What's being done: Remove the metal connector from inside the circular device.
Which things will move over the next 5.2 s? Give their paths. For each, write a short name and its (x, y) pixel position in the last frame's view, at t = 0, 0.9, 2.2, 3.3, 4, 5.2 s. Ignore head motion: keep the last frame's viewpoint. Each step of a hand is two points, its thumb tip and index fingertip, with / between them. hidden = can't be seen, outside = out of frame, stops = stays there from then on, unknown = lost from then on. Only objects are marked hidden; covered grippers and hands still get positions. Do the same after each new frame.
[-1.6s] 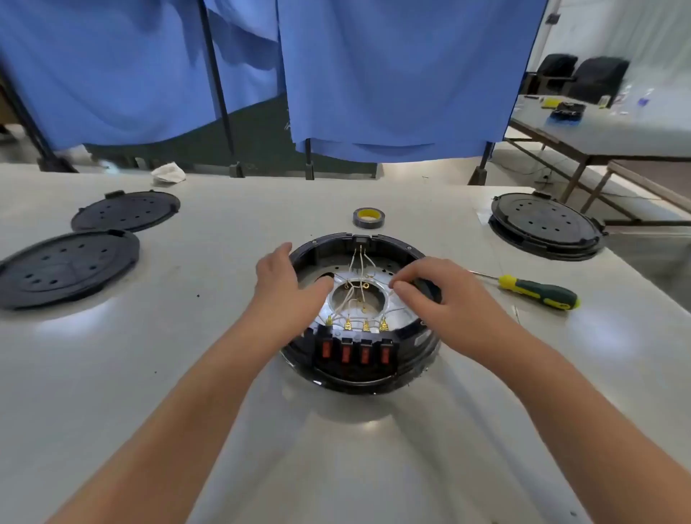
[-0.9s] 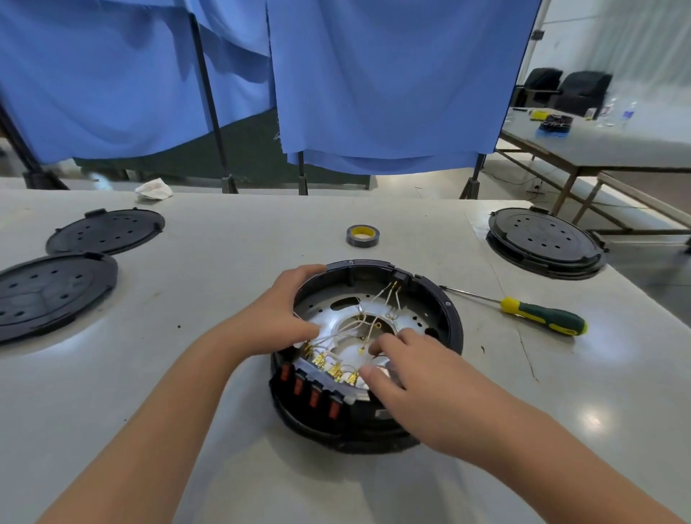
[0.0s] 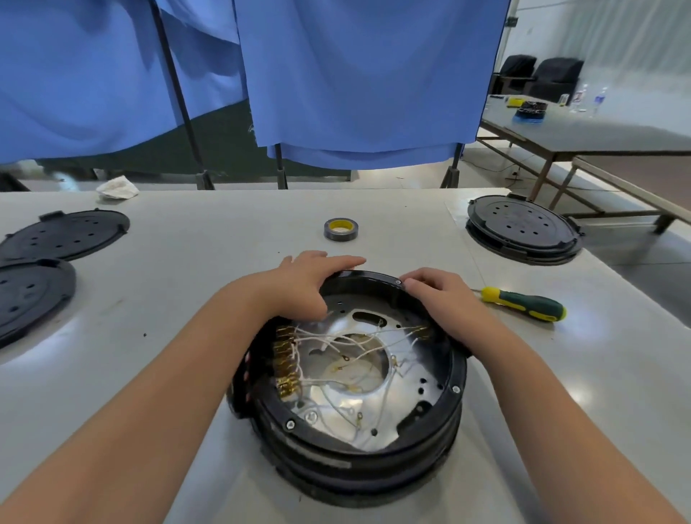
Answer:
round black device housing: (351, 380) (351, 384) (358, 384) (366, 389) (355, 382) (342, 384)
white wire with metal connectors: hidden hidden (415, 330) (380, 279) (430, 277) (464, 293)
left hand: (313, 309)/(365, 258) (428, 319)/(415, 323) (411, 334)/(407, 338) (374, 255)/(374, 259) (378, 317)/(360, 265) (412, 331)/(418, 341)
right hand: (404, 279)/(393, 281) (405, 280)/(396, 285) (406, 279)/(397, 286) (381, 294)/(383, 287) (431, 291)/(429, 293) (413, 296)/(403, 286)

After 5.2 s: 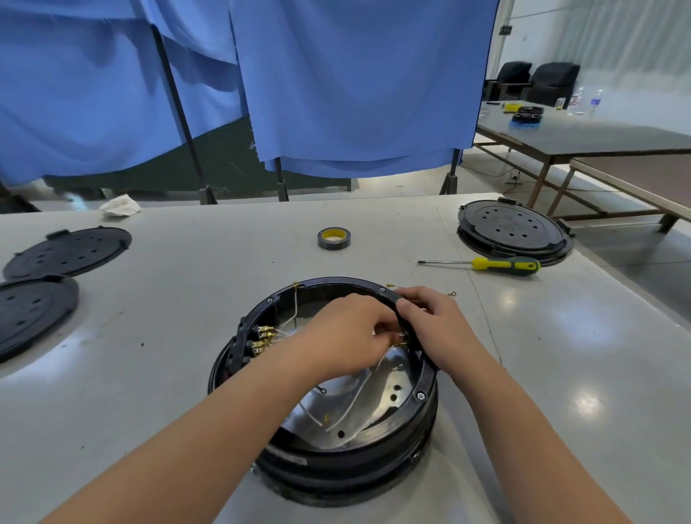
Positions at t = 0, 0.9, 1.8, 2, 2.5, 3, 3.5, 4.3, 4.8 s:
white wire with metal connectors: (396, 338) (363, 325) (369, 285) (419, 268) (421, 299) hidden hidden hidden hidden
left hand: (395, 332)/(402, 343) (389, 328)/(396, 332) (369, 267)/(365, 254) (390, 322)/(390, 295) (404, 349)/(405, 336) (401, 347)/(396, 341) (396, 341)/(389, 350) (395, 330)/(401, 335) (393, 328)/(403, 337)
right hand: (398, 299)/(389, 289) (398, 300)/(388, 291) (374, 293)/(370, 297) (424, 279)/(422, 281) (431, 300)/(430, 295) (392, 302)/(383, 285) (395, 312)/(386, 288) stops

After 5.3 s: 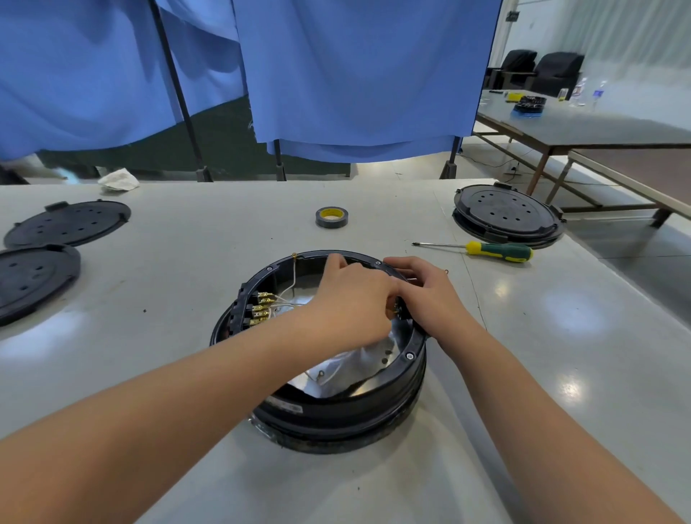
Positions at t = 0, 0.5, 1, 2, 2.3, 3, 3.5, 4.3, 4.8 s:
round black device housing: (324, 348) (322, 350) (314, 352) (311, 350) (307, 351) (303, 356) stops
white wire with metal connectors: hidden hidden hidden hidden (266, 298) (259, 300) (259, 300) (260, 298) (287, 238)
left hand: (382, 297)/(386, 308) (384, 329)/(398, 301) (269, 266)/(281, 249) (251, 280)/(263, 266) (252, 282)/(265, 266) (251, 282)/(264, 266) (251, 283)/(265, 266) (250, 285)/(265, 267) (267, 293)/(268, 269)
right hand: (387, 278)/(383, 259) (390, 278)/(382, 259) (388, 276)/(380, 258) (296, 268)/(293, 271) (263, 295)/(265, 296) (259, 297)/(261, 298) (262, 297)/(264, 299) (265, 294)/(264, 298) (300, 231)/(293, 237)

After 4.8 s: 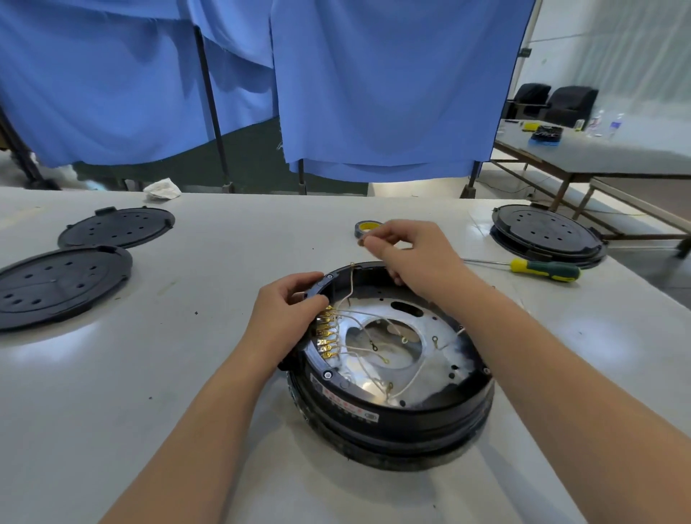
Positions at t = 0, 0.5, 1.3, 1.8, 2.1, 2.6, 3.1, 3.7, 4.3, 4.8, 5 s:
white wire with metal connectors: (362, 241) (420, 269) (490, 302) stops
left hand: (325, 298)/(328, 274) (321, 301)/(327, 275) (310, 298)/(327, 275) stops
right hand: (367, 236)/(361, 242) (461, 300)/(452, 299) (333, 303)/(334, 308) (326, 312)/(316, 314) (312, 313)/(317, 318) (316, 313)/(321, 320) (317, 312)/(320, 318) (318, 330)/(335, 330) (322, 332)/(338, 330) (326, 332)/(343, 328) (329, 332)/(340, 330)

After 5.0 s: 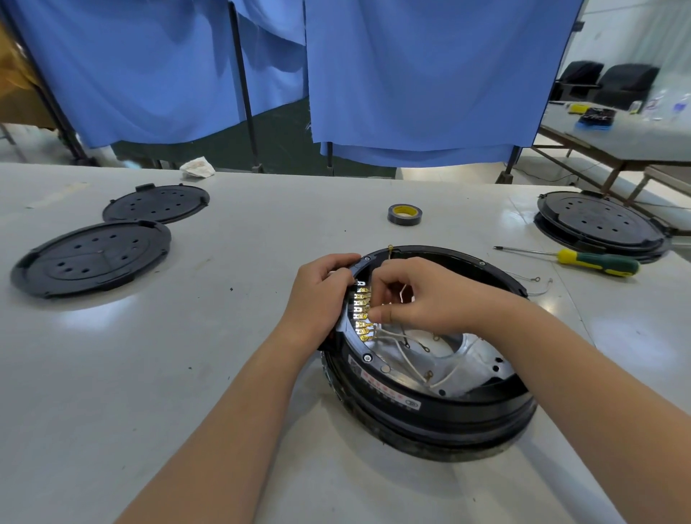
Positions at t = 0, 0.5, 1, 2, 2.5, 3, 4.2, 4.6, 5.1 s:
white wire with metal connectors: hidden (374, 291) (362, 300) (365, 299) (367, 300) (380, 294) (511, 278) (514, 257) hidden
left hand: (344, 278)/(363, 256) (346, 277)/(364, 256) (349, 273)/(364, 255) (356, 292)/(368, 259) (357, 292)/(369, 259) (358, 290)/(369, 259) stops
right hand: (365, 316)/(378, 314) (371, 301)/(364, 295) (355, 297)/(359, 302) (356, 295)/(363, 303) (359, 295)/(364, 301) (372, 294)/(375, 299) (503, 282)/(507, 282) (492, 256)/(494, 259) (371, 289)/(371, 291)

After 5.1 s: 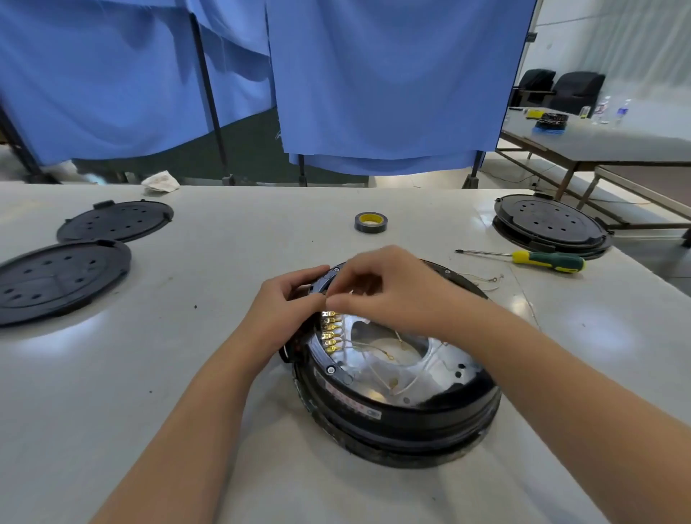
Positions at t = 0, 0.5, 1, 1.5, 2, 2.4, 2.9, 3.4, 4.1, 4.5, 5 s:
white wire with metal connectors: hidden hidden (327, 338) (335, 336) (342, 332) (369, 266) (495, 302) (499, 304) (506, 308) stops
left hand: (326, 303)/(331, 272) (325, 316)/(334, 270) (330, 318)/(334, 269) (332, 321)/(334, 269) (333, 320)/(335, 269) (344, 309)/(337, 272) (347, 308)/(343, 273) (326, 284)/(343, 272) (337, 296)/(346, 269) stops
right hand: (328, 301)/(328, 303) (322, 344)/(323, 338) (327, 340)/(323, 338) (333, 340)/(333, 331) (340, 335)/(337, 328) (375, 267)/(363, 263) (490, 292)/(479, 293) (478, 292)/(472, 289) (342, 304)/(336, 306) (349, 305)/(351, 315) (343, 300)/(346, 298)

